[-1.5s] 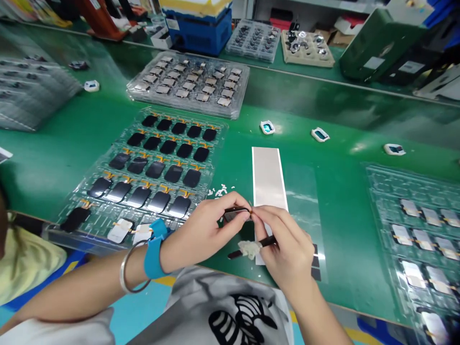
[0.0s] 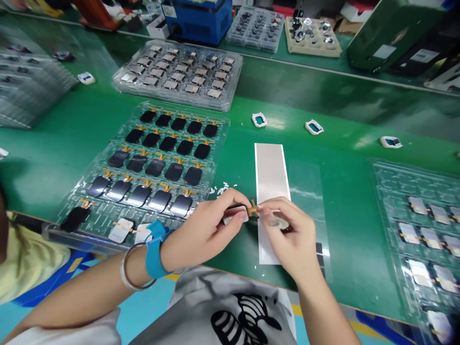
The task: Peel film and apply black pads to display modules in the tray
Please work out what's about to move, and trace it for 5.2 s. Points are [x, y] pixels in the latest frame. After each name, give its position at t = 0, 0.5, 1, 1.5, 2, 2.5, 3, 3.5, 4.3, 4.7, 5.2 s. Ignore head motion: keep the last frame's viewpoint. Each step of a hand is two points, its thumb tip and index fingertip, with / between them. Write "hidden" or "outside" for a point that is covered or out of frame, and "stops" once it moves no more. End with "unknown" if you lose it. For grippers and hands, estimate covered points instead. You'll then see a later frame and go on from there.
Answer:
black tweezers with taped handle: [277, 221] [288, 213] [290, 222] [292, 219] [287, 232] [286, 224] [286, 219] [291, 213] [314, 222] [342, 249] [337, 251]
display module with orange flex cable: [236, 212] [240, 215] [241, 216] [243, 219] [242, 215] [241, 213] [242, 214] [246, 216] [254, 232] [259, 210] [262, 218]
left hand: [246, 213]/[249, 213] [249, 216]/[247, 213] [248, 216]/[249, 215] [249, 220]/[251, 218] [249, 214]/[250, 216] [252, 218]/[249, 214] [252, 219]/[251, 213] [254, 223]/[251, 216] [257, 247]/[271, 256] [267, 209]/[263, 210] [264, 210]/[268, 214]
right hand: [260, 213]/[255, 215] [257, 211]/[250, 219] [253, 216]/[252, 220] [256, 217]/[253, 225] [253, 217]/[252, 222] [253, 213]/[253, 219] [254, 212]/[252, 216] [274, 208]/[262, 215] [290, 218]/[291, 220] [315, 232]/[322, 235] [304, 232]/[316, 236]

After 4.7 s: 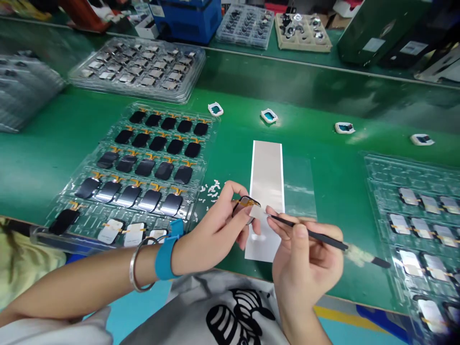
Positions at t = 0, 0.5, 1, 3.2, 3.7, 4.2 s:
black tweezers with taped handle: [325, 240] [320, 242] [320, 245] hidden [254, 255] [269, 215]
display module with orange flex cable: [245, 205] [248, 213] [249, 214] [87, 226] stops
display module with orange flex cable: [64, 221] [64, 221] [64, 221] [156, 216] [226, 217] [219, 230]
left hand: [253, 204]/[249, 205] [249, 204]/[254, 209] [250, 206]/[253, 210] [152, 206]/[162, 206] [237, 218]/[240, 217] [227, 230]/[231, 228]
right hand: [299, 224]/[306, 227] [289, 225]/[299, 228] [287, 226]/[297, 228] unknown

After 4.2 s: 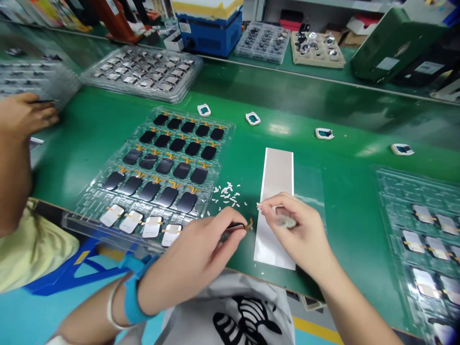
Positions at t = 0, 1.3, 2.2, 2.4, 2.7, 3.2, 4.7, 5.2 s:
black tweezers with taped handle: [282, 218] [280, 212] [342, 219] [341, 221] [345, 220] [356, 250] hidden hidden
display module with orange flex cable: [236, 227] [241, 201] [279, 226] [278, 231] [280, 230] [287, 216] [80, 201] hidden
left hand: [242, 228]/[245, 227] [247, 201]/[248, 205] [273, 238]/[281, 242] [271, 239]/[286, 242] [278, 243]/[289, 246] [280, 207]/[283, 213] [89, 189]/[87, 198] [110, 180]/[103, 174]
right hand: [262, 210]/[258, 212] [252, 205]/[252, 212] [319, 214]/[317, 216] [314, 216]/[314, 217] [329, 215]/[330, 217] [326, 232]/[335, 236] unknown

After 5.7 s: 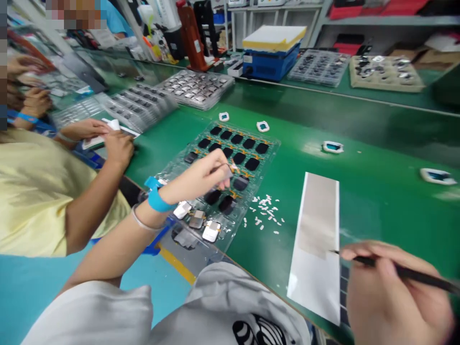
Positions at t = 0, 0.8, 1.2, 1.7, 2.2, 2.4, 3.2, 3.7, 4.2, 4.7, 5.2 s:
black tweezers with taped handle: [402, 271] [307, 263] [313, 232] [340, 241] [341, 248] [340, 257] [337, 249] [399, 280] [394, 275] [427, 305] [399, 299]
display module with orange flex cable: [226, 173] [284, 218] [277, 208] [285, 218] [287, 223] [288, 223] [286, 207] [306, 263] [306, 263] [310, 239] [312, 237]
left hand: [226, 169]/[226, 173] [299, 223]/[302, 226] [293, 212]/[291, 215] [296, 220]/[293, 219] [296, 223]/[295, 224] [299, 225]/[296, 224] [292, 208]/[289, 208] [301, 270]/[305, 277] [300, 269]/[305, 275] [316, 247]/[312, 248] [313, 229]/[315, 235]
right hand: [367, 252]/[361, 249] [307, 231]/[302, 220] [298, 225]/[298, 227] [300, 221]/[296, 228] [300, 225]/[297, 230] [299, 227]/[298, 233] [308, 238]/[309, 241] [371, 267]/[358, 268] [359, 259]/[354, 263] [382, 277]/[398, 282] [356, 266]/[376, 277]

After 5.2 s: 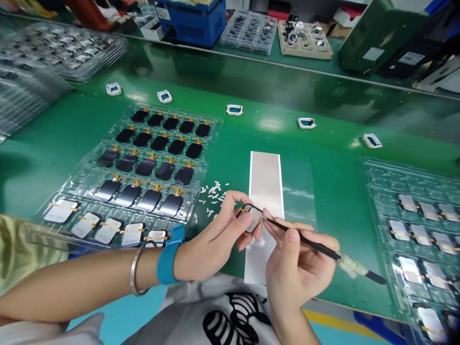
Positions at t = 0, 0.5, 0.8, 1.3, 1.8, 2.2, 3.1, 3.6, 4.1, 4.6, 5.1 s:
black tweezers with taped handle: [321, 248] [320, 250] [316, 215] [242, 224] [252, 228] [262, 249] [263, 237] [251, 244] [258, 242] [251, 220] [277, 208]
display module with orange flex cable: [250, 218] [249, 217] [224, 210] [51, 192] [74, 185] [89, 181] stops
display module with orange flex cable: [108, 190] [108, 190] [108, 190] [108, 190] [103, 189] [211, 202] [223, 207] [224, 205] [224, 206] [217, 200] [228, 209]
left hand: [252, 209]/[256, 213] [250, 208]/[252, 212] [231, 208]/[227, 208] [72, 182]/[71, 188] [107, 184]/[103, 187] [217, 200]/[220, 207] [234, 209]/[239, 210] [233, 206]/[237, 207] [234, 207]/[239, 209] [225, 195]/[226, 200] [235, 211]/[231, 208]
right hand: [292, 230]/[306, 235] [290, 232]/[303, 236] [282, 211]/[276, 208] [231, 219]/[237, 214] [239, 217]/[244, 214] [245, 216]/[242, 211] [254, 207]/[249, 206] [245, 212]/[237, 206] [246, 211]/[237, 207] [241, 211]/[237, 215] [239, 207]/[239, 215]

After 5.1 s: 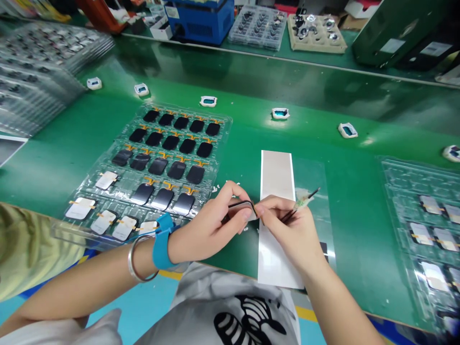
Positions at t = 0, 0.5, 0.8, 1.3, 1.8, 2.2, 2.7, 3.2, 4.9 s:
black tweezers with taped handle: [295, 209] [284, 223] [364, 214] [332, 230] [365, 251] [350, 254] [351, 254] [351, 253] [370, 218]
display module with orange flex cable: [242, 209] [242, 207] [265, 234] [265, 238] [270, 220] [274, 220] [275, 220] [274, 219] [107, 192]
display module with orange flex cable: [142, 194] [142, 194] [142, 194] [142, 194] [142, 194] [142, 194] [142, 194] [142, 194] [189, 184]
left hand: [250, 211]/[247, 208] [250, 208]/[248, 208] [266, 237]/[267, 237] [259, 252]/[269, 256] [274, 216]/[273, 216] [271, 213]/[275, 215] [272, 214]/[276, 215] [272, 213]/[275, 215] [188, 177]/[189, 186]
right hand: [254, 207]/[253, 216] [257, 209]/[254, 213] [338, 210]/[312, 216] [302, 226]/[299, 229] [331, 237]/[348, 239] [312, 236]/[336, 241] [314, 233]/[332, 239] [313, 233]/[332, 239] [314, 213]/[301, 213]

